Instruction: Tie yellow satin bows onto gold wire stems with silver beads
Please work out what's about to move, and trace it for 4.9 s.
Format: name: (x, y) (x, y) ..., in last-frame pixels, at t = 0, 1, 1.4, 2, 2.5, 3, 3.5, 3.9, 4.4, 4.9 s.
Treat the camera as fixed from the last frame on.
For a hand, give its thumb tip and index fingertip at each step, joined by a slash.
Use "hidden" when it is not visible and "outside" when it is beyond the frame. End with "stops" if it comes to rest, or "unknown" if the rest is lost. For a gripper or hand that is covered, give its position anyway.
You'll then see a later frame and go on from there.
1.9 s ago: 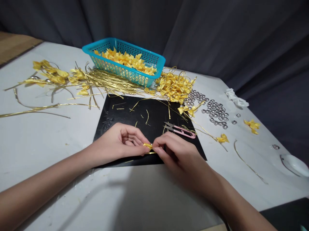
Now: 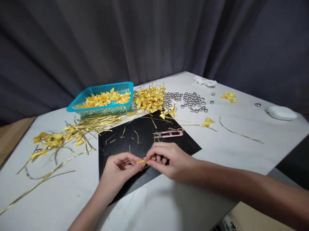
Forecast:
yellow satin bow: (142, 162) (142, 153) (143, 157) (144, 163) (146, 168) (147, 169) (147, 169) (146, 168) (143, 160) (137, 153)
gold wire stem: (146, 166) (145, 157) (146, 159) (147, 160) (148, 164) (148, 164) (147, 163) (147, 164) (149, 158) (149, 146)
left hand: (147, 163)/(143, 165) (141, 151)/(139, 149) (143, 153)/(143, 156) (147, 161)/(145, 161) (150, 164)/(144, 169) (150, 165)/(146, 171) (151, 165)/(145, 170) (151, 164)/(147, 169) (142, 159)/(140, 166) (138, 153)/(134, 160)
right hand: (148, 162)/(147, 165) (149, 152)/(149, 155) (149, 154)/(150, 155) (149, 158)/(149, 160) (151, 161)/(150, 164) (152, 161)/(150, 166) (152, 162)/(151, 165) (152, 163)/(151, 166) (149, 156)/(151, 163) (160, 144)/(167, 155)

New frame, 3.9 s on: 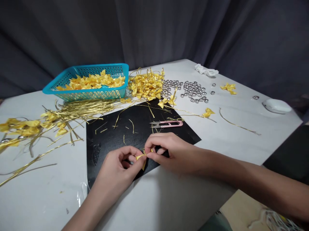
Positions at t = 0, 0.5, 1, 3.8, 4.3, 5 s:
yellow satin bow: (143, 160) (140, 151) (133, 144) (131, 142) (127, 139) (123, 136)
gold wire stem: (144, 155) (147, 149) (147, 135) (156, 149) (147, 150) (136, 151)
left hand: (149, 156)/(144, 161) (139, 150)/(136, 158) (134, 144)/(129, 152) (131, 142)/(128, 148) (127, 140)/(125, 143) (123, 136)/(120, 141)
right hand: (150, 154)/(148, 158) (148, 147)/(149, 154) (161, 134)/(169, 146) unknown

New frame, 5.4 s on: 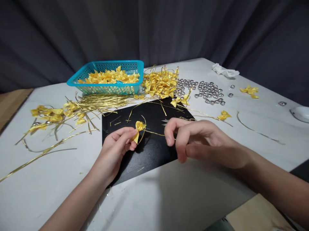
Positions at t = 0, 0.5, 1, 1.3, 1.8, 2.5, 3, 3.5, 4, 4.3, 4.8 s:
yellow satin bow: (139, 130) (139, 130) (139, 130) (140, 131) (151, 139) (152, 141) (152, 143) (152, 145) stops
gold wire stem: (154, 133) (149, 138) (158, 123) (151, 140) (155, 144) (157, 144) (157, 147) (156, 147) (154, 146) (157, 144) (156, 144)
left hand: (139, 130)/(136, 135) (139, 129)/(137, 132) (141, 129)/(138, 133) (143, 132)/(140, 136) (150, 138)/(147, 146) (154, 140)/(152, 146) (154, 143)/(150, 152) (154, 144)/(151, 150) (153, 145)/(148, 153) (153, 144)/(151, 150) (152, 143)/(149, 150)
right hand: (177, 150)/(181, 162) (158, 152)/(161, 160) (200, 105)/(202, 111) (163, 144)/(162, 151) (162, 147)/(161, 149) (164, 143)/(164, 148) (164, 146)/(163, 151) (163, 145)/(160, 151) (164, 146)/(158, 150) (165, 141)/(159, 146) (164, 141)/(161, 147)

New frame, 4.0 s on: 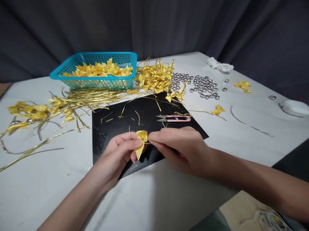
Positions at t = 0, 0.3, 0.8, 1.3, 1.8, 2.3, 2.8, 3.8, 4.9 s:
gold wire stem: (147, 142) (149, 140) (149, 140) (149, 141) (148, 142) (148, 142) (148, 143) (146, 143) (147, 149)

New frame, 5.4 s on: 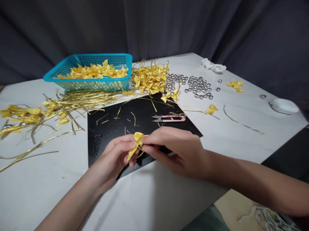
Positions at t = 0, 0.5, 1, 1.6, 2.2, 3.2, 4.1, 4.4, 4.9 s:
yellow satin bow: (136, 142) (140, 147) (139, 145) (142, 142) (143, 141) (140, 133) (142, 136) stops
gold wire stem: (141, 151) (147, 154) (146, 152) (144, 146) (156, 121) (145, 138) (145, 138) (145, 137) (137, 140)
left hand: (140, 144)/(138, 153) (144, 145)/(141, 153) (142, 143)/(137, 151) (144, 140)/(141, 144) (144, 141)/(142, 145) (140, 133)/(137, 132) (141, 137)/(138, 140) (141, 139)/(137, 140) (142, 142)/(138, 142)
right hand: (149, 150)/(141, 150) (140, 139)/(139, 142) (135, 137)/(136, 144) (125, 119)/(126, 126) (175, 48)/(170, 67) (151, 136)/(148, 138) (151, 140)/(148, 143) (151, 140)/(148, 144) (151, 142)/(149, 145)

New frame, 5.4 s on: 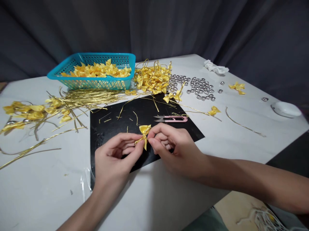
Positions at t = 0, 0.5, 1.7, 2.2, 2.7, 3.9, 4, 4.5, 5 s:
gold wire stem: (140, 139) (138, 142) (143, 139) (142, 138) (142, 140) (148, 135) (147, 135) (147, 136) (145, 134)
left hand: (146, 140)/(142, 138) (142, 141)/(141, 141) (141, 142)/(140, 141) (139, 145)/(139, 140) (138, 146)/(138, 139) (144, 134)/(140, 134) (144, 135)/(141, 134) (143, 136)/(140, 136) (141, 140)/(140, 139)
right hand: (151, 141)/(151, 143) (148, 142)/(148, 144) (147, 140)/(147, 145) (145, 141)/(146, 144) (147, 146)/(147, 148) (155, 136)/(154, 141) (155, 137)/(153, 142) (154, 138)/(152, 143) (153, 142)/(151, 146)

